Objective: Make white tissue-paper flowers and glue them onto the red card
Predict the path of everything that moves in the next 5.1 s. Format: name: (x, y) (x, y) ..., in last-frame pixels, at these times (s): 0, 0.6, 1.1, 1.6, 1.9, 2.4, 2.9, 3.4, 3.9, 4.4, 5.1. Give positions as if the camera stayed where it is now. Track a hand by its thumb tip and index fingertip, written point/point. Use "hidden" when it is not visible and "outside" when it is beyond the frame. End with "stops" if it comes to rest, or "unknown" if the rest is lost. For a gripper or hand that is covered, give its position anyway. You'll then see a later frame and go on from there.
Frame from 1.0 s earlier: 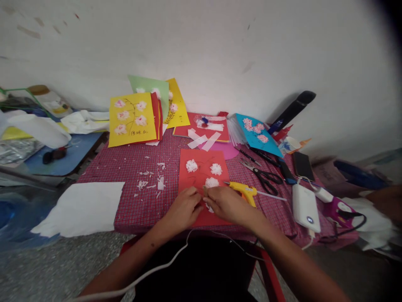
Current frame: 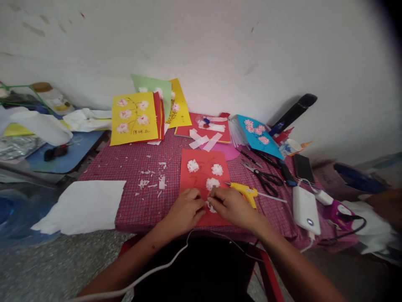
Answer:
thin wooden stick: (212, 193) (214, 191) (218, 190) (228, 193) (254, 222) (253, 230) (236, 227) (230, 230) (233, 230) (231, 227) (230, 227)
left hand: (207, 210)/(207, 210) (205, 211)/(211, 212) (202, 216)/(211, 213) (200, 212)/(206, 214) (209, 210)/(208, 200) (204, 212)/(208, 200) (202, 215)/(206, 203) (202, 211)/(208, 206) (204, 211)/(207, 207) (207, 207)/(207, 208) (205, 210)/(209, 205)
right hand: (210, 199)/(212, 205) (212, 197)/(212, 203) (213, 194)/(215, 202) (224, 195)/(222, 199) (248, 222)/(242, 217) (244, 228)/(240, 224) (230, 224)/(223, 219) (224, 226)/(217, 219) (229, 227)/(223, 221) (226, 224)/(220, 218) (225, 224)/(219, 219)

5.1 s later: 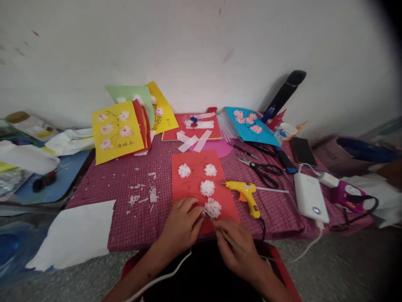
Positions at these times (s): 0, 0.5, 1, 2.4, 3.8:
thin wooden stick: (226, 236) (239, 240) (232, 236) (226, 237) (255, 252)
left hand: (201, 218)/(205, 212) (201, 218)/(206, 206) (203, 215)/(205, 214) (202, 211)/(205, 212) (190, 213)/(200, 206)
right hand: (221, 232)/(213, 228) (235, 238)/(227, 232) (227, 235)/(219, 229) (219, 231)/(213, 226) (248, 249)/(240, 246)

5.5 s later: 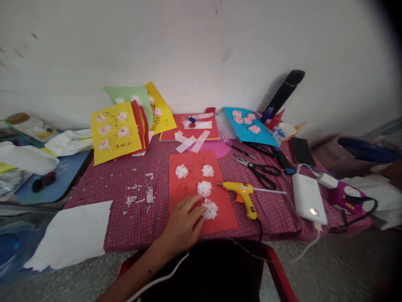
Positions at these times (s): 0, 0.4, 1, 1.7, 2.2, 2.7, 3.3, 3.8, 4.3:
thin wooden stick: hidden (276, 233) (249, 223) hidden hidden (241, 232) (232, 224) (221, 237) (235, 234)
left hand: (201, 218)/(208, 210) (199, 218)/(204, 212) (208, 214)/(212, 215) (189, 222)/(194, 223) (188, 216)/(191, 219) (159, 214)/(159, 227) (194, 218)/(199, 222) (184, 216)/(188, 222) (164, 206)/(168, 212)

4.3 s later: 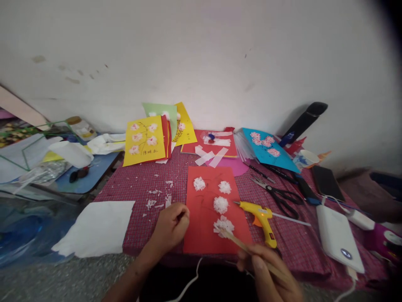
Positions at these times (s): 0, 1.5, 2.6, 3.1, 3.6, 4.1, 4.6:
thin wooden stick: (256, 256) hidden (281, 245) (281, 233) (283, 222) (275, 221) (272, 226)
left hand: (184, 214)/(187, 220) (188, 219)/(190, 224) (152, 205)/(154, 202) (155, 205)/(159, 197) (169, 212)/(169, 212) (172, 211)/(175, 208) (173, 212)/(176, 211)

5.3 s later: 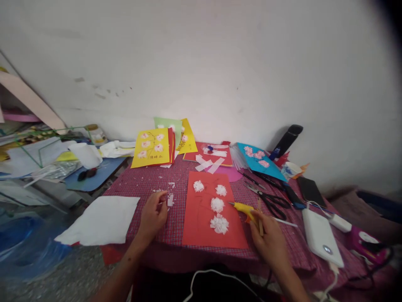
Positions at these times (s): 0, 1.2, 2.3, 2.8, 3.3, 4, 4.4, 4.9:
thin wooden stick: (260, 216) (235, 181) (233, 185) stops
black-handled scissors: (269, 199) (269, 199) hidden (267, 196) (270, 191) (239, 191) (227, 201) (221, 201)
white tissue-paper strip: (204, 166) (204, 166) (215, 167) (210, 169) (210, 170) (208, 172) (209, 174) (209, 177)
left hand: (164, 201)/(167, 192) (170, 202)/(173, 195) (214, 169)/(213, 170) (211, 170)/(208, 170) (207, 171)/(203, 172) (205, 171)/(203, 171) (205, 173)/(204, 172) (207, 175)/(206, 174)
right hand: (251, 221)/(252, 212) (239, 189)/(238, 190) (224, 161)/(220, 162) (274, 206)/(271, 199) (280, 201)/(271, 190) (252, 201)/(245, 195) (236, 220)/(231, 202) (228, 220)/(223, 204)

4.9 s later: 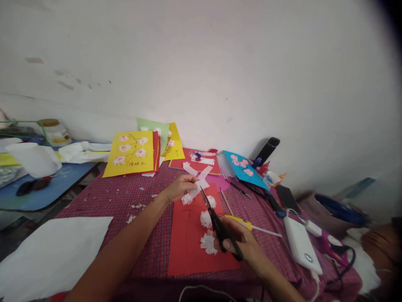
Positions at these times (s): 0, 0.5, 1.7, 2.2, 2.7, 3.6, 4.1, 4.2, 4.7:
black-handled scissors: (217, 222) (218, 222) (220, 217) (219, 215) (218, 211) (209, 194) (209, 199) stops
white tissue-paper strip: (197, 188) (200, 194) (203, 192) (201, 193) (200, 191) (192, 180) (192, 182) (192, 182) (193, 185)
left hand: (198, 188)/(196, 187) (203, 191)/(200, 192) (203, 193)/(205, 189) (203, 193)/(205, 191) (202, 191)/(203, 189) (194, 181)/(194, 177) unknown
right hand: (224, 244)/(216, 222) (218, 239)/(215, 220) (221, 233)/(218, 217) (220, 231)/(216, 216) (220, 226)/(216, 214) (215, 201)/(212, 199) (214, 206)/(212, 203) (213, 208)/(211, 203) (212, 210)/(209, 205)

